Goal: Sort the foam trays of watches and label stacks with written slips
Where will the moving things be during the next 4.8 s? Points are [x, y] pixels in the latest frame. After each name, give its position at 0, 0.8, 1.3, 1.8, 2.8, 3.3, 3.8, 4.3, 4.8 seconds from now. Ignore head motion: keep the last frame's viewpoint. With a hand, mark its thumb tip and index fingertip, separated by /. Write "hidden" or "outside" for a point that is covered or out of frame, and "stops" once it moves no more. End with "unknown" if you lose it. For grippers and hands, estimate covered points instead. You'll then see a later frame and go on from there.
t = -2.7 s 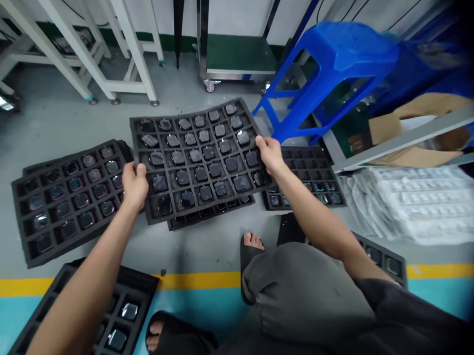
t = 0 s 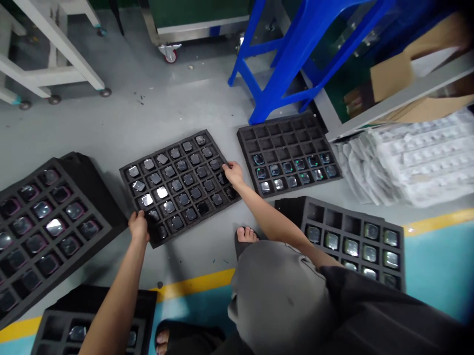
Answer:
black foam tray full of watches: [181, 186] [183, 177] stops
blue watch case: [258, 159] [259, 157] [260, 156] [244, 134] hidden hidden hidden hidden hidden
left hand: [143, 211]/[142, 209] [146, 210]/[145, 208] [151, 204]/[131, 202] [190, 146]/[188, 144] unknown
right hand: [224, 165]/[227, 164] [246, 157]/[249, 152] [259, 160]/[259, 157] [248, 113]/[242, 123] unknown

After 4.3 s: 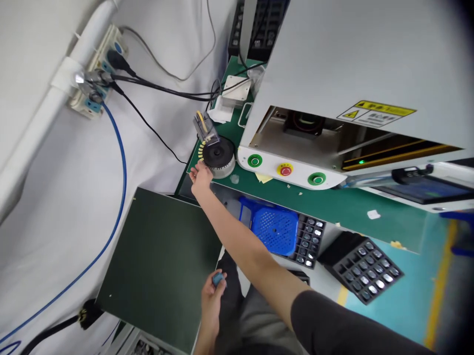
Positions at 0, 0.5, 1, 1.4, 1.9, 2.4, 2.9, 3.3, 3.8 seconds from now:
blue watch case: [218, 279] [212, 241] [307, 232] [361, 238] [376, 251] [374, 247] [389, 255] [386, 257] [377, 254]
small yellow tape strip: hidden [206, 169] [366, 205] [386, 250] [395, 255] [371, 247] [392, 252] [387, 252] hidden
left hand: [225, 276]/[220, 271] [216, 244]/[209, 242] [314, 229]/[299, 221] [376, 240]/[347, 227] [390, 253]/[364, 237] [389, 252]/[362, 237] [402, 265]/[374, 248] [408, 267]/[368, 251] [385, 253]/[366, 254]
right hand: [200, 161]/[199, 164] [208, 174]/[209, 178] [337, 218]/[341, 208] [402, 250]/[378, 260] [412, 254]/[390, 269] [376, 255]/[376, 265] [403, 255]/[383, 242] [408, 252]/[372, 242] [385, 262]/[380, 251]

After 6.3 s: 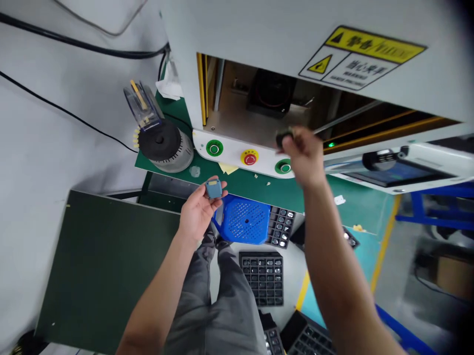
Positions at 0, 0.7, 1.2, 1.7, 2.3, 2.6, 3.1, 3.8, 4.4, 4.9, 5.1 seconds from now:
blue watch case: [214, 188] [265, 85] hidden hidden hidden [274, 82] [274, 82] [274, 82] [274, 82] hidden hidden
olive green watch case: [284, 140] [307, 184] [307, 185] [305, 185] [304, 182] [278, 181] [272, 184] [277, 181] [275, 182] [280, 320] outside
left hand: [206, 182]/[216, 179] [284, 67]/[269, 74] [269, 82]/[266, 68] [273, 86]/[267, 67] [282, 106]/[284, 62] [232, 159]/[223, 136] [221, 170]/[224, 153] [225, 169]/[229, 156] [223, 171]/[225, 155] [270, 296]/[259, 285] outside/[273, 320]
right hand: [285, 136]/[283, 139] [306, 185]/[302, 183] [304, 184]/[299, 183] [303, 184]/[299, 183] [306, 183]/[301, 180] [277, 184]/[272, 179] [276, 187]/[273, 183] [276, 184]/[277, 179] [275, 186]/[275, 180] [265, 297]/[256, 288] outside/[279, 353]

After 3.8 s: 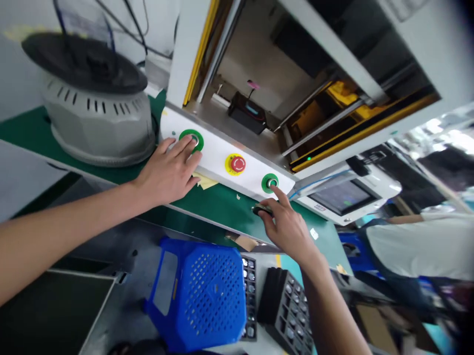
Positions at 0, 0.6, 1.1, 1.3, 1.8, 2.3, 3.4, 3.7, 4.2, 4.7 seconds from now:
olive green watch case: [261, 210] [262, 209] hidden hidden hidden hidden hidden hidden outside [353, 348]

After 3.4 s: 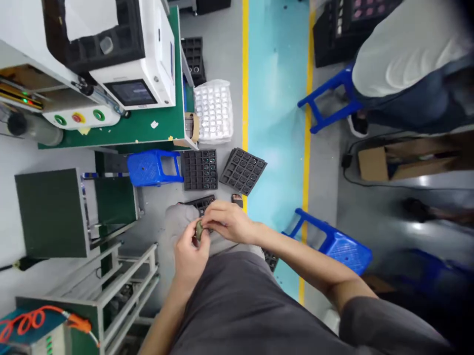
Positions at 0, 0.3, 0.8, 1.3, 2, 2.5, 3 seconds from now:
olive green watch case: [199, 230] [211, 239] [221, 214] [224, 180] [226, 183] [231, 177] [236, 177]
left hand: [205, 231]/[204, 222] [218, 239]/[218, 230] [224, 213]/[223, 208] [225, 180]/[225, 178] [228, 181]/[226, 179] [234, 178]/[228, 174] [238, 180]/[229, 173]
right hand: [205, 226]/[202, 228] [215, 234]/[215, 238] [221, 210]/[221, 212] [226, 178]/[227, 178] [242, 149]/[244, 151] [239, 160]/[238, 160] [239, 176]/[237, 176]

